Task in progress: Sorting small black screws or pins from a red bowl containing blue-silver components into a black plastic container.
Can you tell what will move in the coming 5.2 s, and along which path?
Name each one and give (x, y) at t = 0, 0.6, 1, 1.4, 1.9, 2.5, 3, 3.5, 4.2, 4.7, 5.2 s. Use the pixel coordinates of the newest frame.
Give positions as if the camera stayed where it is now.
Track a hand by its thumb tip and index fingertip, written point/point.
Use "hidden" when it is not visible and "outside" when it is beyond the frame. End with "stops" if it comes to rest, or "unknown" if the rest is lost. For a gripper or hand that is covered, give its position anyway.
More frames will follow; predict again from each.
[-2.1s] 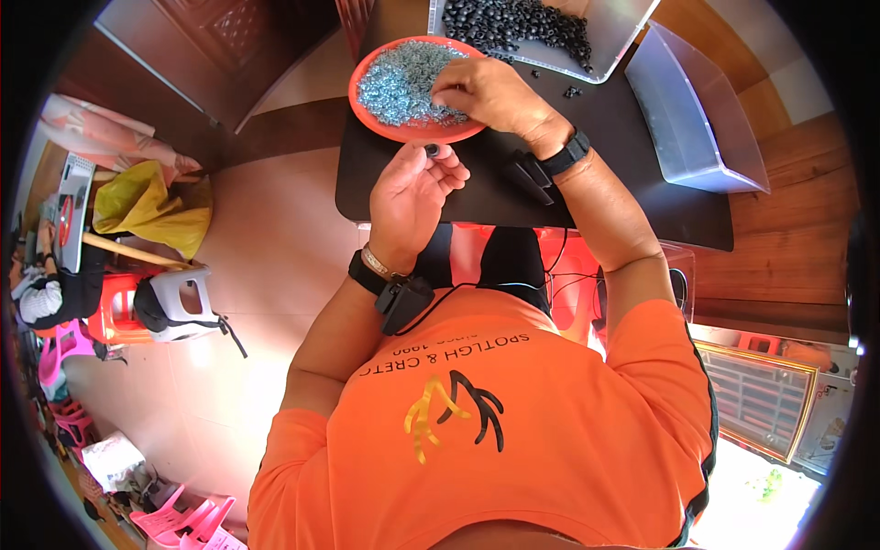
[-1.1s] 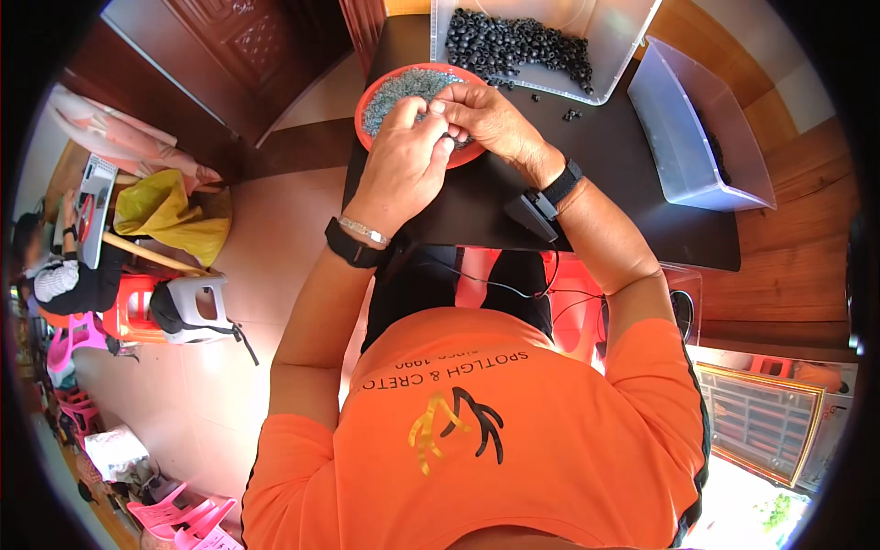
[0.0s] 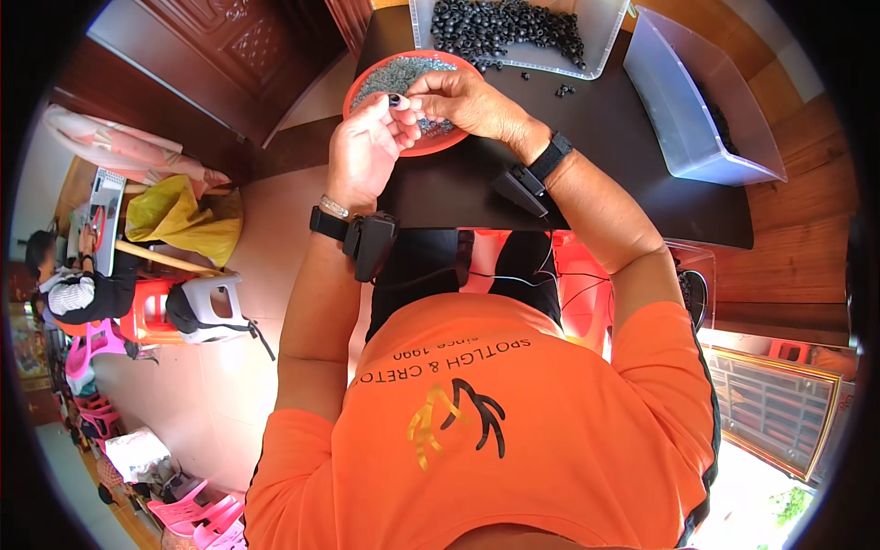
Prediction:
small black plastic cap: (395, 100) (378, 99) (418, 116) (388, 103) (407, 106) (399, 103) (393, 99) (407, 108) (398, 124) (413, 158) (414, 156)
left hand: (377, 96)/(400, 103) (366, 97)/(385, 103) (416, 120)/(416, 117) (377, 100)/(390, 107) (393, 99)/(405, 104) (382, 99)/(402, 107) (379, 98)/(396, 103) (395, 105)/(405, 110) (383, 123)/(398, 130) (398, 157)/(419, 163) (397, 154)/(419, 160)
right hand: (410, 103)/(406, 105) (413, 102)/(412, 99) (419, 105)/(414, 114) (412, 115)/(412, 110) (418, 104)/(419, 107) (416, 107)/(415, 112) (422, 98)/(420, 92) (419, 107)/(418, 97) (426, 101)/(421, 97) (478, 88)/(479, 80) (461, 88)/(458, 84)

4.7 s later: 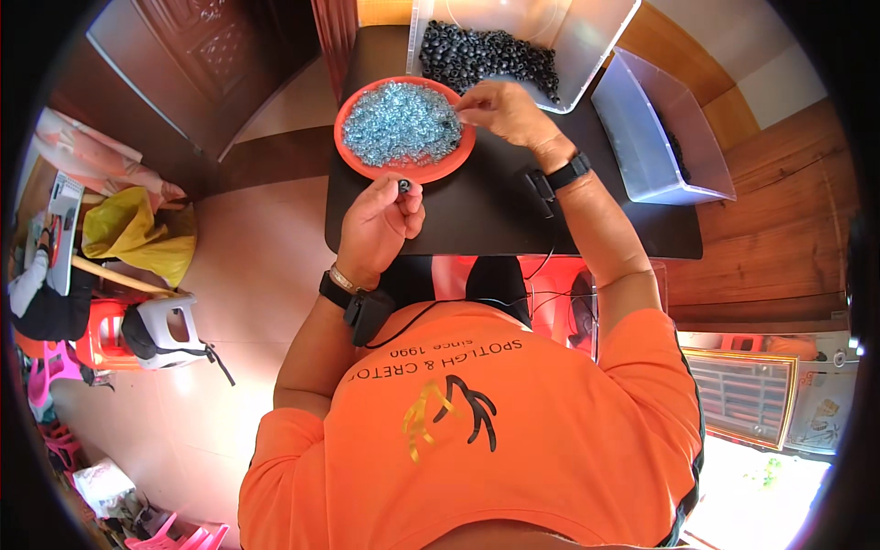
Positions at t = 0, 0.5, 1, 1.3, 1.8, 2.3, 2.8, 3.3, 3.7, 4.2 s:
small black plastic cap: (404, 186) (405, 183) (406, 179) (404, 180) (403, 179) (402, 177) (402, 177) (425, 172) (445, 170) (456, 175)
left hand: (390, 183)/(410, 190) (389, 181)/(410, 188) (391, 177)/(413, 181) (388, 178)/(410, 182) (388, 179)/(411, 180) (387, 176)/(403, 184) (384, 173)/(405, 181) (407, 167)/(431, 170) (423, 160)/(448, 164) (437, 162)/(463, 157)
right hand: (463, 118)/(462, 109) (449, 117)/(444, 113) (433, 158)/(423, 148) (422, 174)/(411, 166) (423, 168)/(411, 160) (413, 174)/(404, 165) (413, 182)/(405, 167) (430, 190)/(429, 161) (449, 189)/(454, 162) (456, 190)/(464, 164)

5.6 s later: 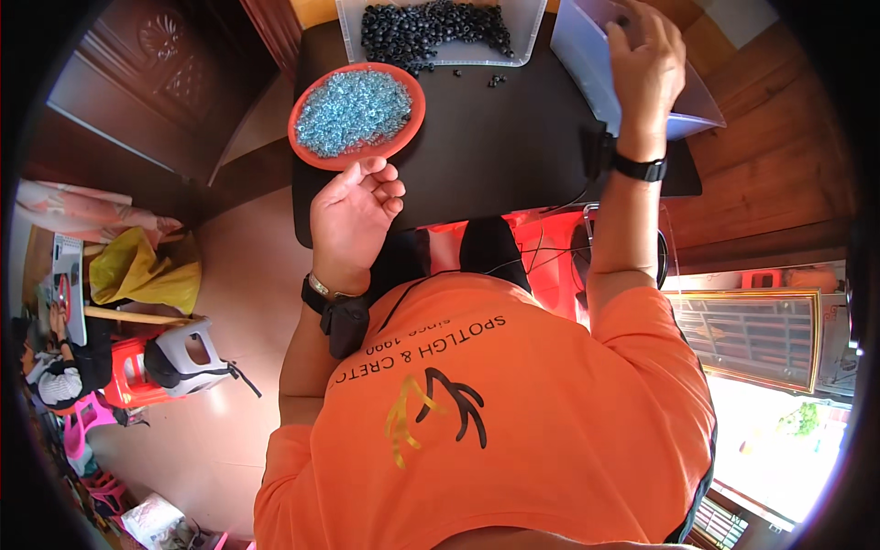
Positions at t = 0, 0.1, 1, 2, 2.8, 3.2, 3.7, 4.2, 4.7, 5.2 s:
small black plastic cap: hidden hidden hidden hidden (371, 161) (366, 164) (367, 169) (353, 182) (331, 183) (333, 184)
left hand: (354, 164)/(379, 165) (354, 166)/(377, 168) (348, 179)/(368, 180) (347, 179)/(368, 181) (354, 160)/(376, 151) (349, 166)/(369, 155) (347, 174)/(371, 155) (337, 188)/(360, 182) (319, 188)/(339, 182) (320, 190)/(340, 183)
right hand: (615, 24)/(621, 6) (606, 18)/(611, 0) (373, 130)/(370, 121) (426, 68)/(421, 65) (381, 170)/(366, 147) (376, 175)/(365, 155) (376, 181)/(367, 161) (373, 167)/(366, 154) (368, 141)/(365, 140) (366, 139)/(362, 137)

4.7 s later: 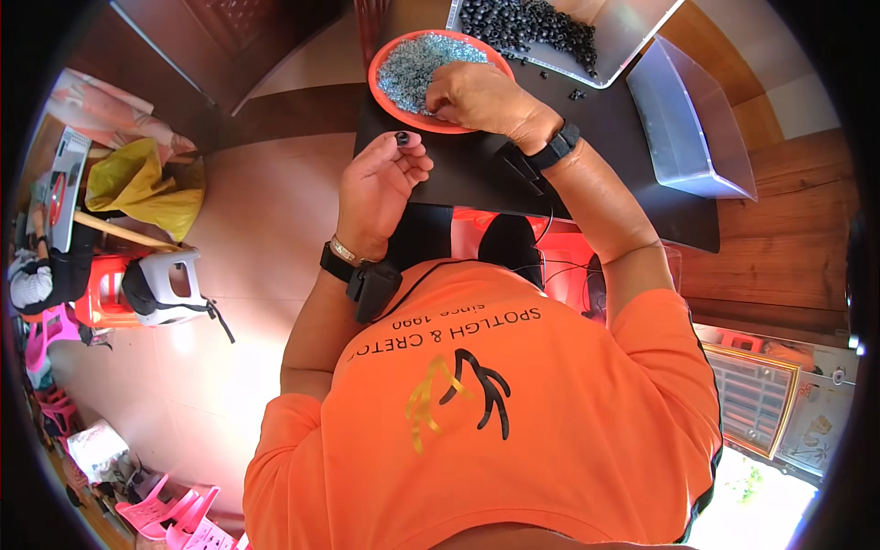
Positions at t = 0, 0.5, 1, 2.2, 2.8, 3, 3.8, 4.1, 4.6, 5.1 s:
small black plastic cap: (401, 139) (403, 140) hidden (432, 96) (410, 82) (416, 80) (422, 82) (419, 80) (436, 92) (424, 86)
right hand: (443, 110)/(439, 108) (442, 107)/(437, 105) (445, 81)/(437, 77) (454, 94)/(443, 93) (445, 85)/(438, 85) (451, 77)/(444, 81) (444, 85)/(438, 85) (452, 76)/(444, 70) (450, 92)/(442, 82) (477, 73)/(464, 60)

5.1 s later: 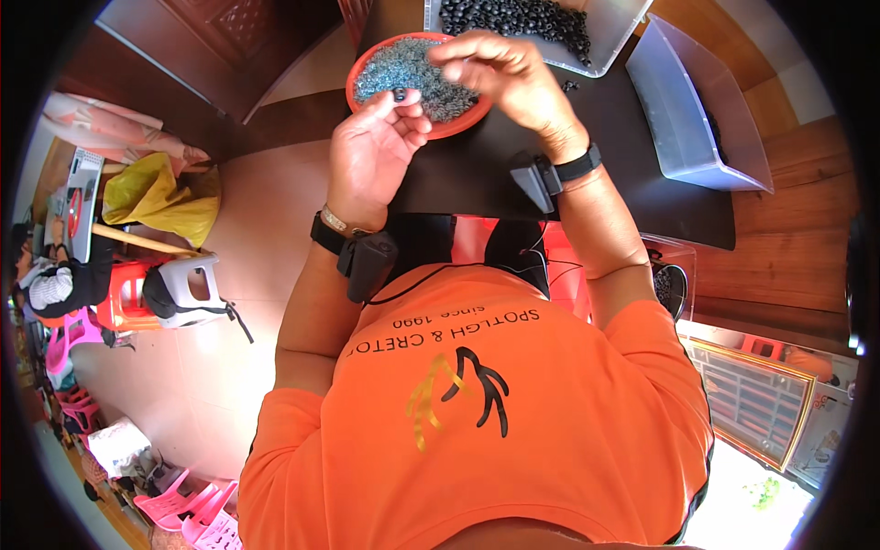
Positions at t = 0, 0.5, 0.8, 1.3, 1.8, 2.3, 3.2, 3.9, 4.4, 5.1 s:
small black plastic cap: (400, 95) (404, 128) (410, 137) (411, 139) (409, 140) (428, 132) (426, 114) (426, 109) (427, 114) hidden
left hand: (383, 95)/(404, 100) (386, 127)/(414, 132) (395, 136)/(417, 140) (395, 136)/(419, 141) (392, 137)/(418, 141) (409, 130)/(436, 137) (407, 110)/(434, 112) (408, 109)/(430, 98) (405, 106)/(435, 96) (385, 128)/(403, 132)
right hand: (451, 77)/(436, 64) (481, 96)/(479, 90) (478, 95)/(473, 90) (459, 88)/(445, 85) (450, 99)/(436, 95) (453, 98)/(440, 94) (433, 133)/(421, 103) (428, 126)/(419, 98) (426, 121)/(422, 102) (704, 43)/(707, 34)

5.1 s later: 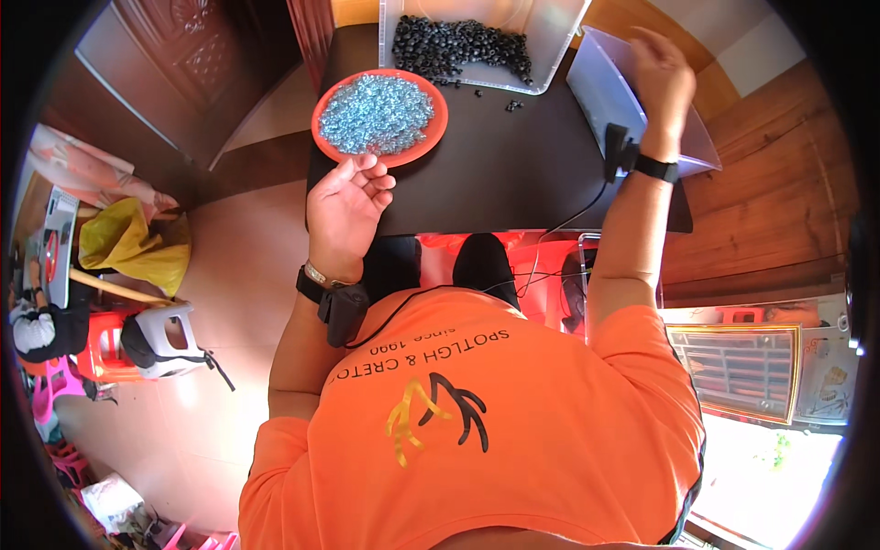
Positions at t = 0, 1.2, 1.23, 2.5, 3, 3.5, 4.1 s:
small black plastic cap: hidden (475, 91) (472, 90) (408, 161) (402, 169) (366, 171) (362, 172)
left hand: (349, 160)/(367, 163) (353, 175)/(374, 177) (353, 175)/(374, 177) (385, 159)/(407, 161) (384, 168)/(409, 165) (355, 173)/(372, 174) (349, 174)/(363, 175)
right hand: (636, 44)/(639, 34) (483, 90)/(476, 83) (479, 91)/(472, 83) (413, 179)/(403, 156) (410, 181)/(394, 162) (413, 117)/(405, 110) (398, 130)/(394, 126)

